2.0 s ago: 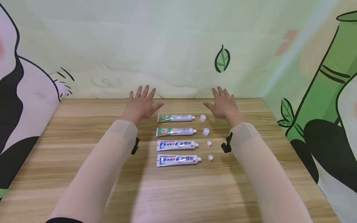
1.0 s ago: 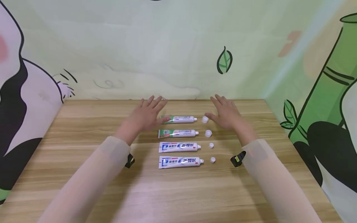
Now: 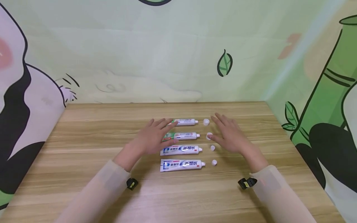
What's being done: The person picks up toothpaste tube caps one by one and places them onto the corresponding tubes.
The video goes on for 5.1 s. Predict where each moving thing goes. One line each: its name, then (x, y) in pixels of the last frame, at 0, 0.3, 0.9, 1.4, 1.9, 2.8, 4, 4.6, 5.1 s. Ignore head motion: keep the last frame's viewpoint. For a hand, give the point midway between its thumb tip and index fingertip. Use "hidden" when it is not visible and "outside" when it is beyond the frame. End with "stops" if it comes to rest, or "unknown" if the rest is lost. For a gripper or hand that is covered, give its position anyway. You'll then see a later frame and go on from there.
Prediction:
white and blue toothpaste tube: (182, 165) (182, 165) (182, 165) (182, 165) (182, 165) (181, 165) (185, 163) (186, 159) (186, 157)
left hand: (176, 130) (178, 135) (176, 143) (176, 154) (177, 161) (176, 162) (181, 160) (182, 157) (181, 155)
right hand: (206, 124) (206, 128) (206, 134) (207, 140) (208, 156) (208, 161) (210, 159) (210, 158) (207, 155)

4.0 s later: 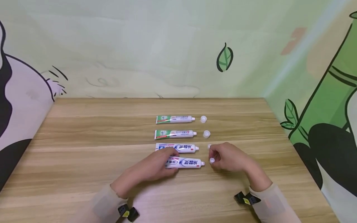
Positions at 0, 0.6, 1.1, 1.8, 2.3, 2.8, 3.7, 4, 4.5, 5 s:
white and blue toothpaste tube: (181, 163) (182, 159) (182, 157) (182, 156) (182, 154) (181, 151) stops
small white toothpaste cap: (212, 160) (211, 159) (210, 156) (208, 155) (207, 153) (206, 151) stops
left hand: (177, 159) (178, 157) (177, 154) (177, 154) (177, 153) (177, 150) stops
right hand: (207, 158) (207, 158) (204, 155) (201, 154) (200, 151) (200, 151) stops

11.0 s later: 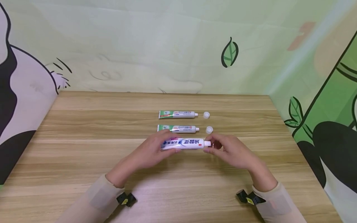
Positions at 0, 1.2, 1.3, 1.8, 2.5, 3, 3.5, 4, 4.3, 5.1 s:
white and blue toothpaste tube: (182, 144) (183, 146) (183, 146) (181, 150) (179, 156) (179, 158) (178, 159) stops
small white toothpaste cap: (208, 144) (208, 146) (207, 147) (205, 151) (203, 156) (201, 158) stops
left hand: (179, 142) (179, 144) (179, 144) (177, 147) (174, 155) (173, 156) stops
right hand: (201, 145) (202, 147) (202, 148) (201, 151) (198, 155) (197, 157) stops

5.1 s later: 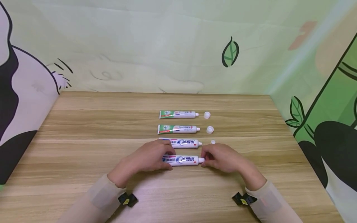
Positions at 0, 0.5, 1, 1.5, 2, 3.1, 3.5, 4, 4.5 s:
left hand: (172, 159) (172, 158) (172, 159) (173, 158) (171, 145) (175, 142) (176, 142) stops
right hand: (198, 159) (198, 159) (198, 159) (198, 159) (202, 153) (208, 142) (207, 142) (207, 141) (204, 142)

